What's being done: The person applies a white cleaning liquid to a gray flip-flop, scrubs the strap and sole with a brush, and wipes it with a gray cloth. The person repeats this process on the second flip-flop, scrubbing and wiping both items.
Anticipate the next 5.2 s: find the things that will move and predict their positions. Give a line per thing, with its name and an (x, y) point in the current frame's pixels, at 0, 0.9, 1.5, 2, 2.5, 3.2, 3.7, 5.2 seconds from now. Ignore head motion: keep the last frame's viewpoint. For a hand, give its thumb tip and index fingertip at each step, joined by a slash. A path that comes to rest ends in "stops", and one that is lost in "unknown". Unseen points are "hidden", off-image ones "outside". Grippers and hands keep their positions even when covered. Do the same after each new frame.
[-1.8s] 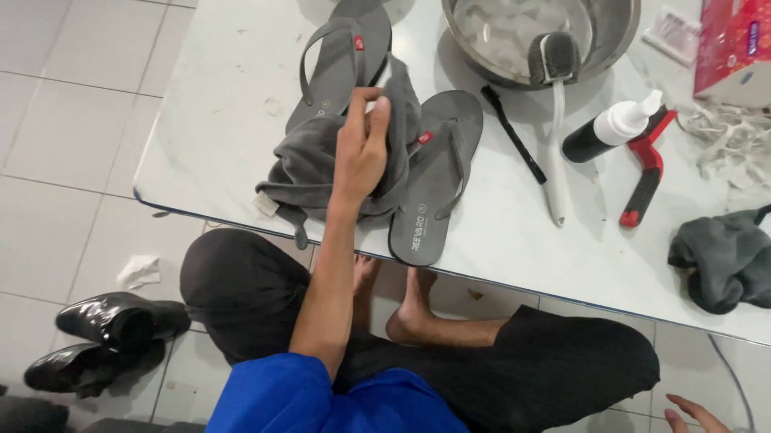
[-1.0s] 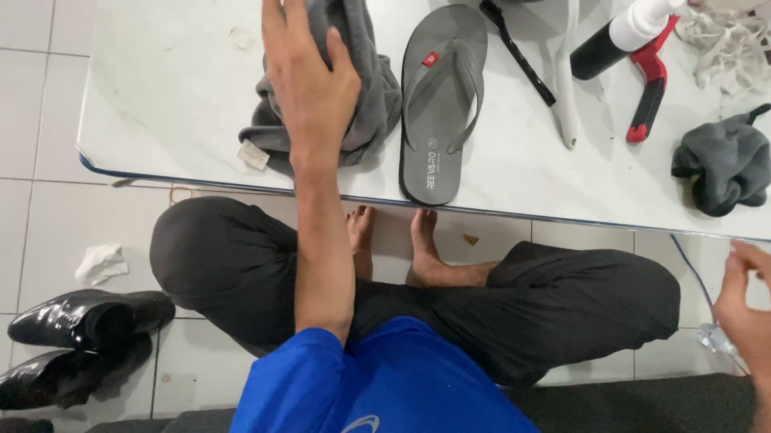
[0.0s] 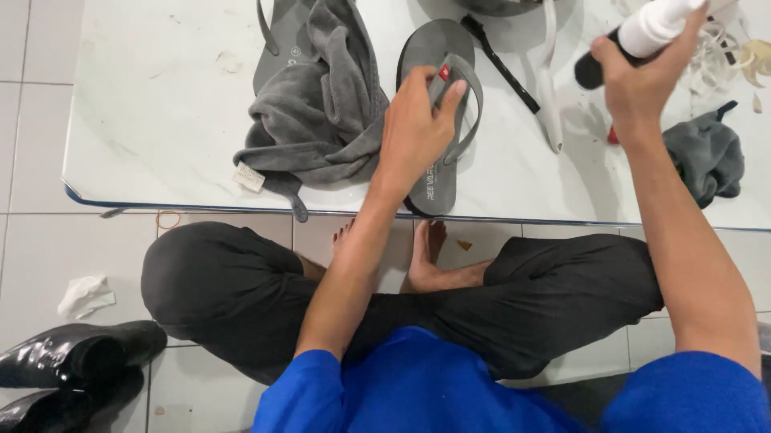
gray flip-flop: (441, 117) (442, 136) (449, 129) (451, 135) (450, 136) (455, 129) (468, 129) (460, 132)
black bottle with white foam pump: (632, 41) (494, 112) (500, 98) (476, 92) (468, 96) (612, 53) hidden (618, 37)
left hand: (457, 88)/(432, 75) (438, 93)/(451, 81) (441, 97)/(437, 94) (436, 101)/(441, 86) (434, 103)/(442, 86) (439, 96)/(438, 86) (456, 99)/(448, 71) (443, 110)/(452, 79)
right hand: (601, 46)/outside (502, 73)/(516, 74) (501, 122)/(522, 61) (469, 104)/(459, 68) (473, 104)/(457, 75) (578, 27)/(600, 13) (576, 34)/(577, 38) (513, 52)/(505, 44)

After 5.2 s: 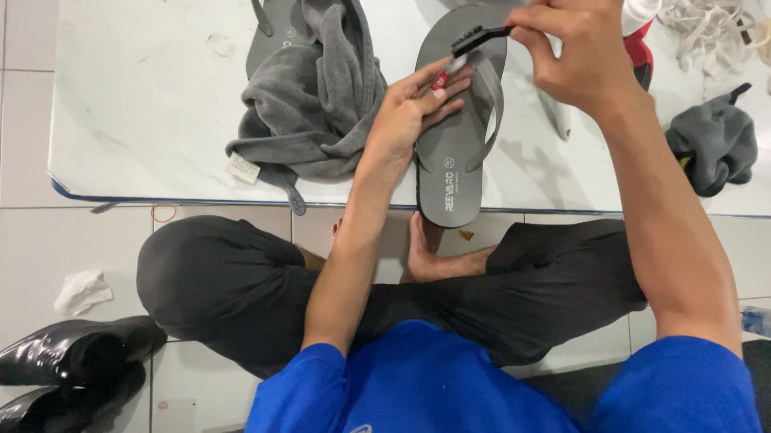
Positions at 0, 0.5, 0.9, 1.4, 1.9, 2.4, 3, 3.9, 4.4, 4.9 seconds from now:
thin black brush: (504, 31) (497, 49) (489, 49) (489, 45) (502, 32) (504, 37) (500, 43) (507, 28) (484, 63) (479, 59)
right hand: (517, 31)/(509, 23) (512, 43)/(501, 40) (505, 45)/(491, 41) (512, 43)/(497, 36) (525, 28)/(511, 18) (525, 39)/(512, 30) (524, 39)/(507, 32) (528, 30)/(517, 22) (504, 58)/(489, 56) (504, 56)/(488, 48)

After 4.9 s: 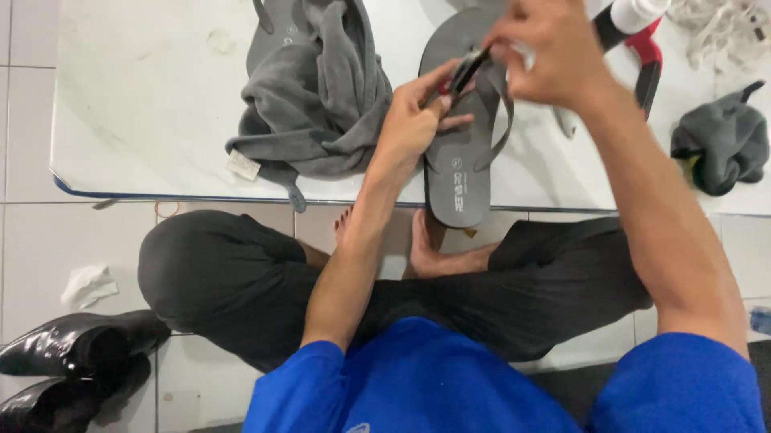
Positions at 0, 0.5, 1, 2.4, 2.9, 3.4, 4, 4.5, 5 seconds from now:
thin black brush: (482, 57) (494, 50) (478, 62) hidden (482, 60) (465, 66) (480, 63) (466, 70) (467, 68)
left hand: (451, 100)/(459, 62) (449, 105)/(458, 65) (448, 105)/(461, 64) (446, 107)/(457, 62) (449, 107)/(458, 63) (448, 110)/(457, 67) (446, 112)/(457, 66) (451, 112)/(458, 74) (445, 116)/(455, 72)

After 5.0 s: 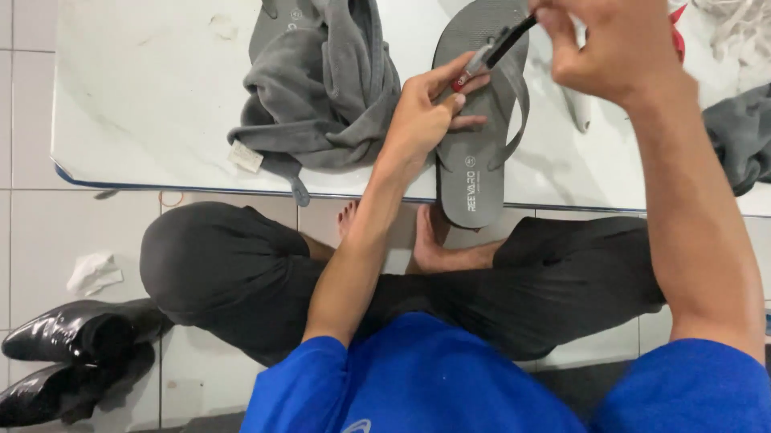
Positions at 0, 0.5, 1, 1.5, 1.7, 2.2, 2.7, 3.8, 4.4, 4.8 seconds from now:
thin black brush: (486, 57) (487, 56) (512, 38) (502, 57) (505, 49) (516, 51) (504, 72) (519, 47) outside (541, 19)
left hand: (461, 107)/(474, 61) (462, 106)/(473, 61) (461, 109)/(472, 65) (466, 129)/(486, 66) (471, 127)/(485, 62) (476, 130)/(487, 57) (470, 135)/(486, 54) (478, 111)/(482, 57) (472, 106)/(477, 50) (471, 108)/(477, 54)

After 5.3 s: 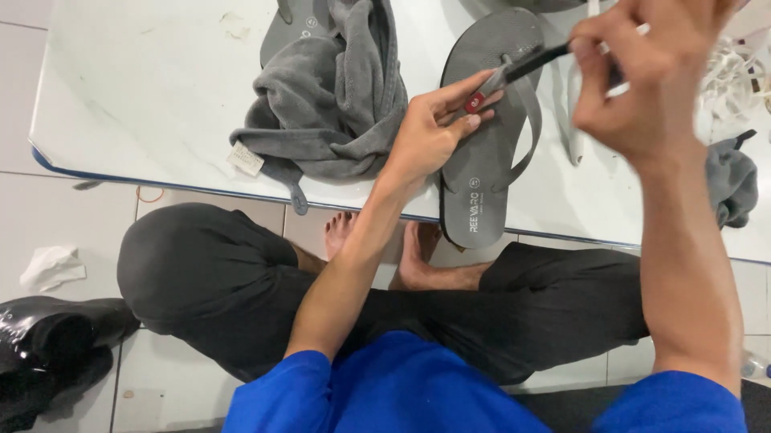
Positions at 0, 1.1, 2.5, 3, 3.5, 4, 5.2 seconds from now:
gray flip-flop: (487, 130) (487, 133) (476, 141) (511, 147) (511, 147) (511, 147) (518, 143)
large gray cloth with tag: (329, 103) (329, 103) (329, 103) (329, 103) (385, 98) (359, 87) (344, 84)
thin black brush: (557, 52) (527, 61) hidden hidden hidden (636, 42) (567, 61)
left hand: (479, 119)/(491, 68) (480, 122)/(492, 72) (471, 119)/(473, 67) (385, 59)/outside (531, 41)/(494, 44) (488, 88)/(490, 65) (457, 38)/(512, 16)
right hand: (590, 41)/(578, 46) (539, 56)/(534, 56) unknown

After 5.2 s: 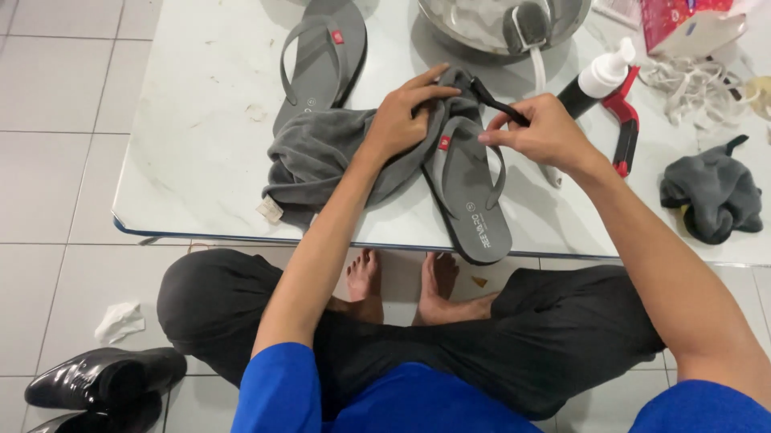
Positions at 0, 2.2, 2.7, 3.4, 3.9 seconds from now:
gray flip-flop: (464, 171) (465, 163) (460, 160) (452, 154) (447, 156)
large gray cloth with tag: (337, 150) (356, 169) (355, 167) (343, 156) (361, 172)
thin black brush: (506, 109) (570, 117) (563, 117) (501, 144) (506, 150)
left hand: (420, 107)/(455, 86) (431, 101)/(418, 116) (426, 99)/(418, 113) (445, 124)/(426, 99) (440, 131)/(436, 119)
right hand: (483, 137)/(492, 135) (537, 156)/(547, 143) (530, 155)/(537, 142) (480, 114)/(479, 110) (498, 110)/(497, 109)

